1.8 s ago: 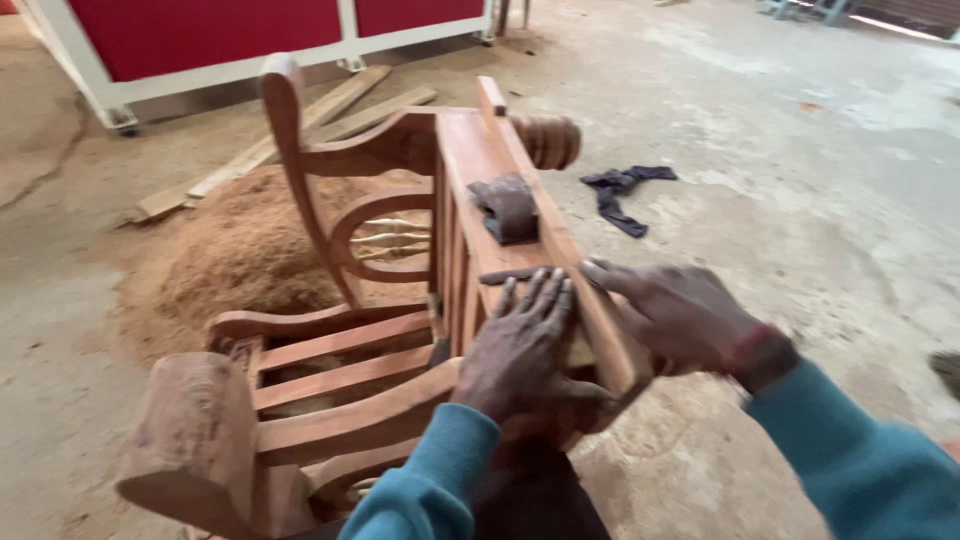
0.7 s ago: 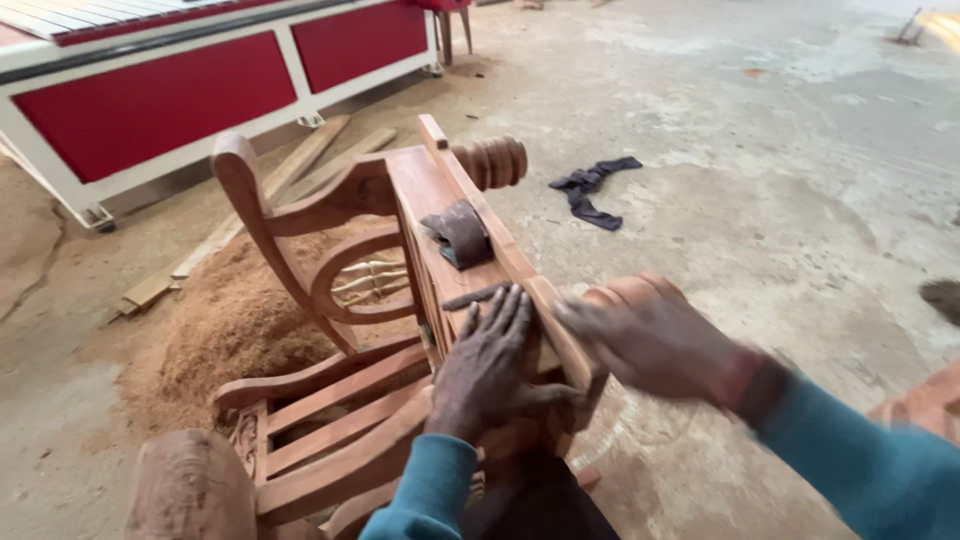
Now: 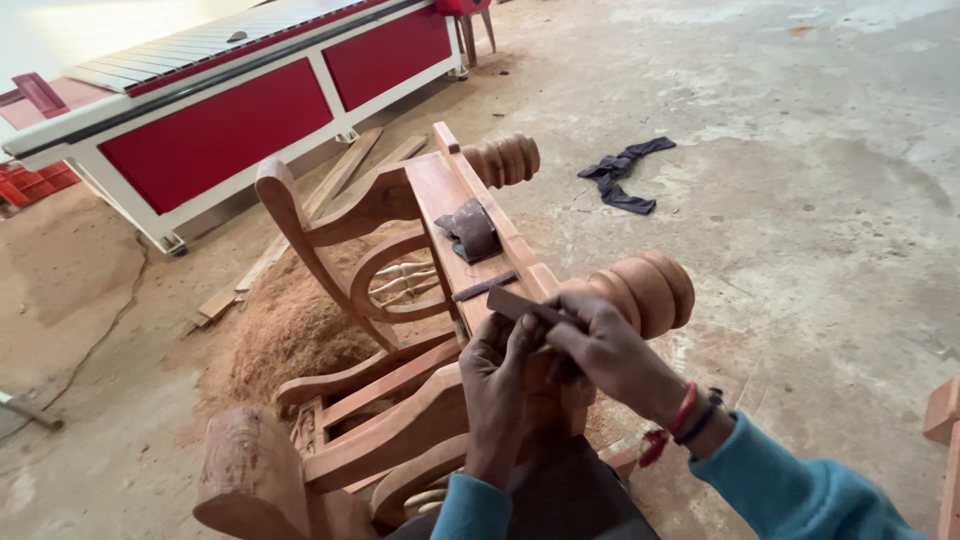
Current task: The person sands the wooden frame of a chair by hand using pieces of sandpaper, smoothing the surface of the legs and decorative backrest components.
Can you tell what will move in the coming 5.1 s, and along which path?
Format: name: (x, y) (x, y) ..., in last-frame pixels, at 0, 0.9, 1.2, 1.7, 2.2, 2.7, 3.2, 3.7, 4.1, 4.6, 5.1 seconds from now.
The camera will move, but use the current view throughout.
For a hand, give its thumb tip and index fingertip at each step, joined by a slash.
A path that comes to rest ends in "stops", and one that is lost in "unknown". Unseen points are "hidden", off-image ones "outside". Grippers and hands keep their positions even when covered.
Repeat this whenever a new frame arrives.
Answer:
folded piece of sandpaper: (522, 307) (536, 274) (551, 304) (533, 267) (548, 291) (526, 259) (530, 265) (530, 259) (537, 250) (535, 254) (538, 264)
left hand: (527, 320)/(533, 304) (531, 325)/(529, 266) (570, 357)/(545, 303) (551, 312)/(526, 257) (585, 342)/(544, 296) (531, 312)/(525, 259) (519, 320)/(528, 257) (515, 313)/(531, 251) (521, 297)/(537, 242) (519, 304)/(535, 243) (529, 313)/(533, 260)
right hand: (546, 332)/(533, 322) (597, 258)/(606, 264) stops

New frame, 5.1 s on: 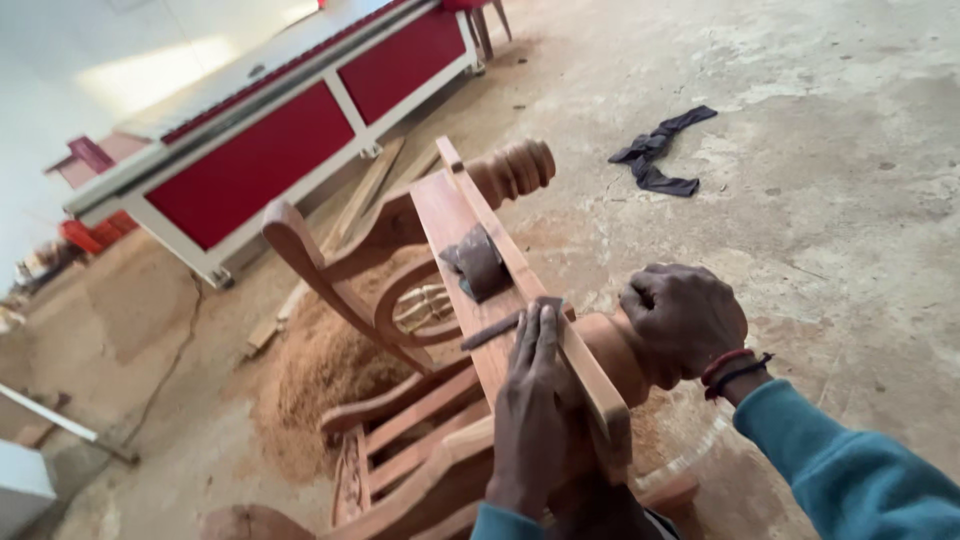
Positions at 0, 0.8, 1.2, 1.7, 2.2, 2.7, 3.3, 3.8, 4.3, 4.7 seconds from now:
folded piece of sandpaper: (549, 307) (545, 297) (544, 298) (544, 286) (539, 302) (550, 295) (552, 296) (586, 352) (578, 342) (602, 365)
left hand: (544, 366)/(543, 303) (536, 342)/(542, 296) (527, 357)/(530, 307) (540, 336)/(537, 285) (529, 330)/(534, 294) (543, 343)/(542, 294) (555, 345)/(546, 300) (602, 407)/(584, 355) (611, 410)/(573, 358) (587, 417)/(588, 363)

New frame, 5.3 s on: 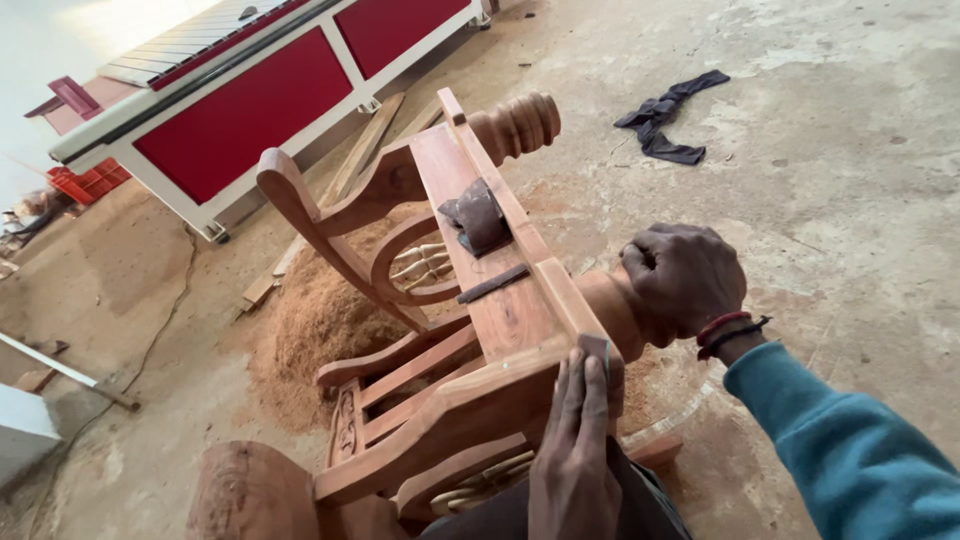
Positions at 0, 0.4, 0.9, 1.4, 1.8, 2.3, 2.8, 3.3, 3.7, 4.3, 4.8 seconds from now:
folded piece of sandpaper: (593, 351) (595, 314) (556, 260) (603, 331) (568, 263) (611, 271) (563, 270) (566, 264) (557, 263) (558, 243) (537, 208)
narrow dark sandpaper strip: (492, 283) (492, 283) (492, 283) (492, 283) (492, 283) (492, 283) (524, 278) (526, 282) (528, 280) (537, 275) (541, 278)
left hand: (578, 422)/(592, 352) (586, 366)/(586, 317) (540, 298)/(555, 250) (575, 370)/(600, 323) (554, 287)/(573, 257) (574, 294)/(538, 254) (553, 303)/(502, 262) (545, 308)/(509, 271) (547, 309)/(510, 270) (561, 312)/(517, 259) (565, 310)/(522, 257)
right hand: (629, 249)/(636, 255) (631, 256)/(639, 264) (629, 259)/(630, 258) (630, 257)/(632, 259) (628, 270)/(621, 234) (639, 285)/(638, 269) (599, 308)/(556, 269) (629, 298)/(584, 282) (614, 285)/(551, 254) (618, 249)/(559, 249) (586, 217)/(537, 216)

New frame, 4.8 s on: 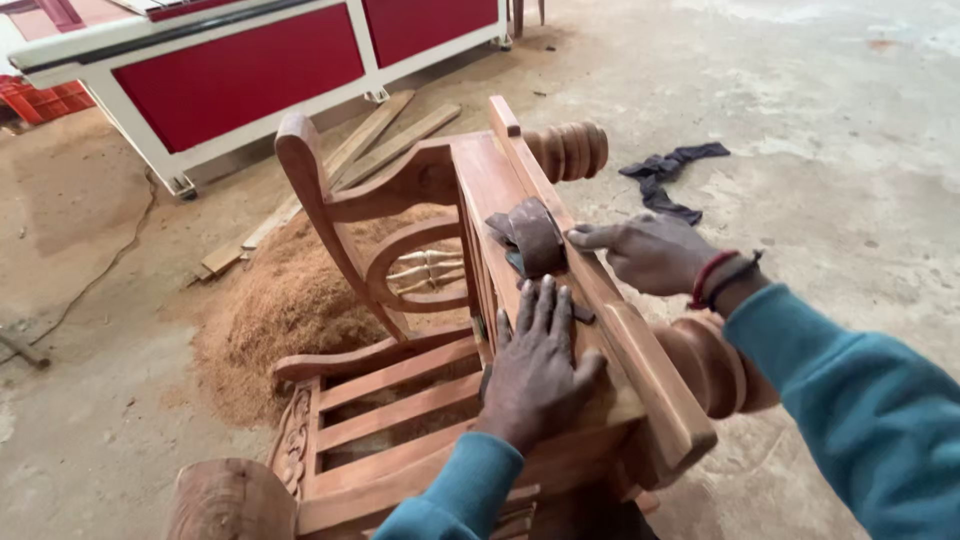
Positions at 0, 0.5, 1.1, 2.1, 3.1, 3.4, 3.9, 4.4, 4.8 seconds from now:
folded piece of sandpaper: (579, 235) (587, 270) (651, 361) (683, 406) (668, 393) (669, 384) (661, 391) (679, 388) (679, 384)
left hand: (598, 350)/(555, 284) (585, 344)/(548, 280) (575, 335)/(543, 277) (639, 445)/(591, 328) (625, 436)/(574, 322) (628, 439)/(580, 324) (639, 433)/(580, 317) (645, 426)/(587, 310) (641, 423)/(577, 312)
right hand: (631, 256)/(575, 243) (628, 288)/(585, 277) (700, 405)/(658, 375) (692, 413)/(659, 358) (719, 436)/(663, 380) (692, 405)/(640, 372) (726, 426)/(664, 397) (742, 428)/(683, 386) (738, 422)/(674, 385)

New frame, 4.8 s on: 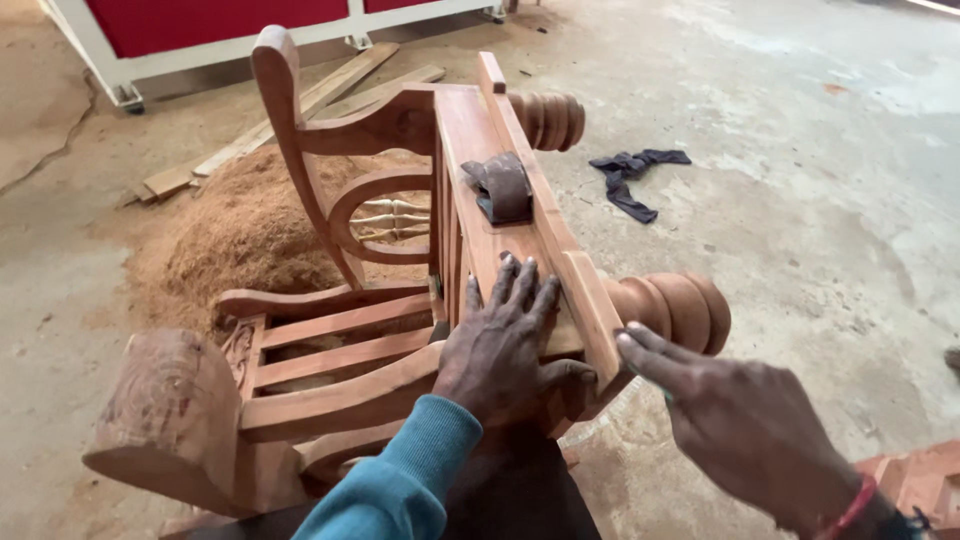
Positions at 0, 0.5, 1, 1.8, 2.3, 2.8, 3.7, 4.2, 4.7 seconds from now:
folded piece of sandpaper: (626, 339) (597, 287) (594, 278) (623, 356) (617, 337) (626, 328) (661, 372) (528, 375) (479, 369)
left hand: (588, 371)/(543, 268) (594, 378)/(547, 273) (595, 378)/(548, 273) (598, 367)/(547, 263) (596, 371)/(544, 267) (594, 375)/(537, 268) (548, 303)/(534, 247) (441, 391)/(405, 358) (396, 438)/(344, 413)
right hand: (672, 373)/(621, 341) (612, 308)/(588, 274) (619, 298)/(574, 270) (695, 386)/(622, 349) (668, 361)/(611, 328) (668, 366)/(624, 326) (686, 380)/(644, 325) (553, 405)/(525, 344) (525, 418)/(480, 354)

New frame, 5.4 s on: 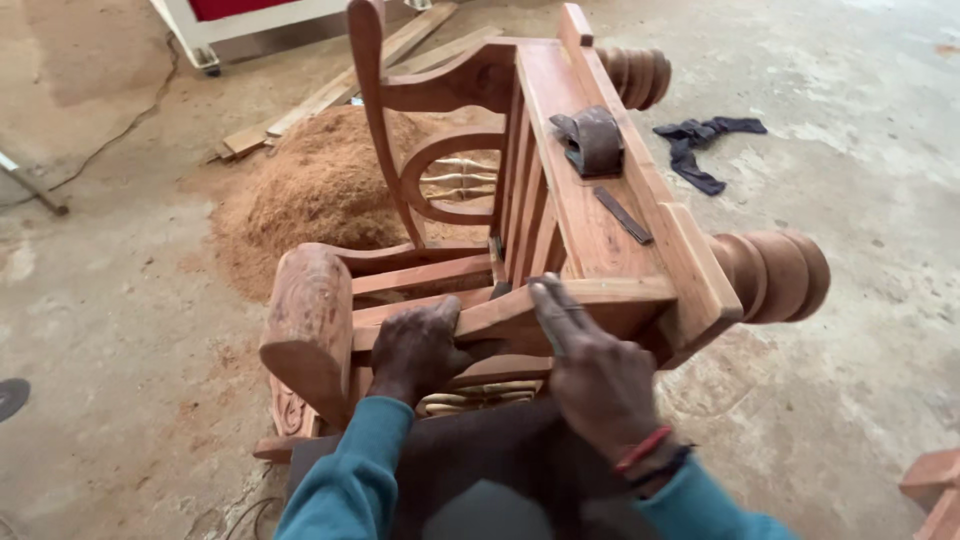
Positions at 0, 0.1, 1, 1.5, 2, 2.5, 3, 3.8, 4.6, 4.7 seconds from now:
folded piece of sandpaper: (542, 287) (628, 294) (635, 291) (556, 297) (552, 300) stops
dark brown plastic seat: (487, 480) (487, 480) (487, 480) (479, 506) (492, 516) (500, 528) outside outside stops
left hand: (506, 348)/(453, 325) (506, 352)/(453, 322) (512, 345)/(459, 322) (534, 439)/(501, 384) (581, 441)/(558, 393) (339, 378)/(255, 337) (345, 410)/(314, 397) (263, 419)/(223, 365) (335, 386)/(337, 338) (342, 374)/(347, 323)
right hand: (574, 350)/(542, 286) (645, 333)/(619, 282) (644, 357)/(632, 283) (573, 319)/(546, 272) (554, 321)/(545, 272) (555, 330)/(546, 274) (558, 334)/(547, 274) (555, 334)/(543, 284) (555, 332)/(543, 275) (557, 331)/(542, 276)

